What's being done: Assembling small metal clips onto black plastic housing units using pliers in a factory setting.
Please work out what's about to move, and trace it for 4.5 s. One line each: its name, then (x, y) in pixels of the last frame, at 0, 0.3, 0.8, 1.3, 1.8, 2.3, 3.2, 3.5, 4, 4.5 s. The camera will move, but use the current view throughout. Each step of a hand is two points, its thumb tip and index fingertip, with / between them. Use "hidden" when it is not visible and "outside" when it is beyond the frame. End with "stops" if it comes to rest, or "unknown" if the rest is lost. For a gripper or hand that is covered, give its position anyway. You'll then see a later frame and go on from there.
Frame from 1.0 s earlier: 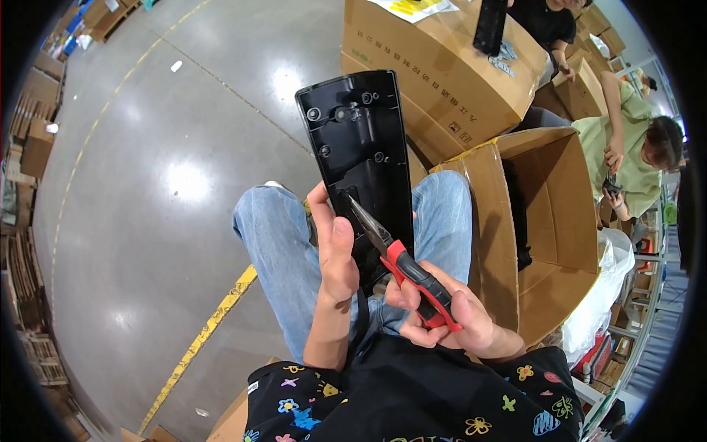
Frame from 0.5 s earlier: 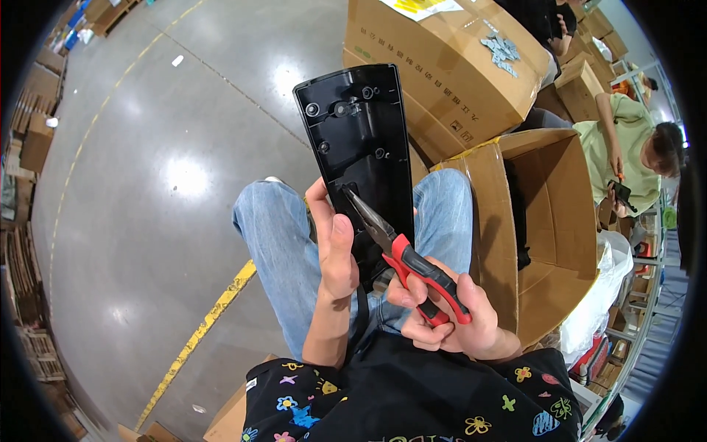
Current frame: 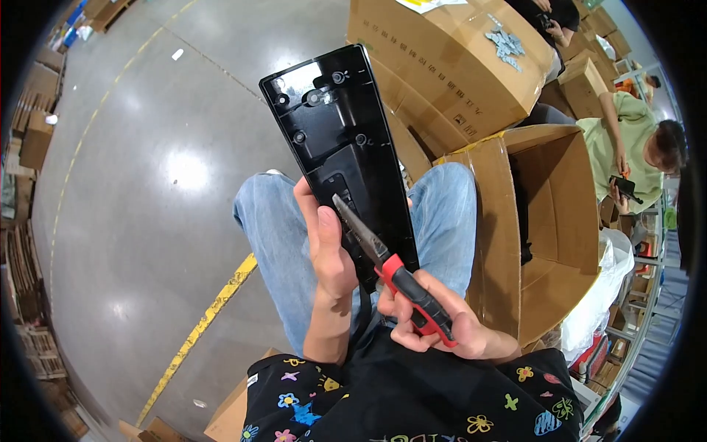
black plastic housing: (342, 166) (359, 166) (351, 170) (354, 172) (354, 178) (347, 171) (382, 155) (426, 112) (475, 22) (475, 22)
red and black needle-nose pliers: (392, 269) (397, 263) (389, 266) (403, 289) (399, 287) (416, 214) (454, 195) (467, 133) (541, 75) (465, 251)
left hand: (314, 206)/(340, 156) (326, 222)/(333, 166) (329, 223)/(329, 175) (339, 262)/(380, 183) (335, 275)/(361, 194) (320, 240)/(283, 181) (395, 206)/(370, 160) (384, 192)/(354, 149) (365, 187)/(354, 163) (356, 193)/(358, 203)
right hand: (459, 313)/(399, 316) (466, 315)/(405, 315) (424, 311)/(405, 309) (446, 315)/(377, 306) (412, 320)/(386, 295) (461, 224)/(441, 187) (432, 222)/(439, 193) (450, 149)/(451, 135) (531, 72)/(537, 74) (467, 253)/(472, 249)

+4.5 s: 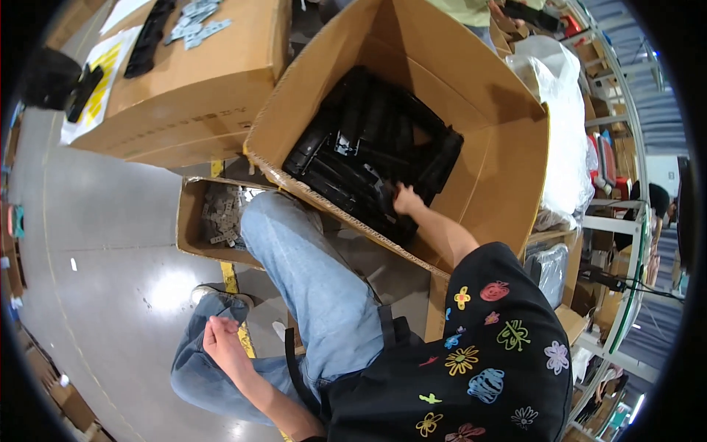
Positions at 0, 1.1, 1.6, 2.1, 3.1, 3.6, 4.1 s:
red and black needle-nose pliers: (394, 193) hidden hidden (211, 283) (275, 229) (267, 227) (262, 229)
black plastic housing: hidden hidden hidden (243, 315) (140, 319) (143, 319) (146, 320)
left hand: (217, 316)/(226, 320) (236, 306)/(240, 301) (288, 290)/(292, 286) (220, 295)/(236, 255) (110, 318)/(111, 311) unknown
right hand: (396, 195)/(400, 184) (382, 212)/(376, 211) (418, 164)/(417, 166) (203, 259)/(174, 274) (275, 240)/(269, 221) (270, 241)/(269, 224) (261, 238)/(267, 233)

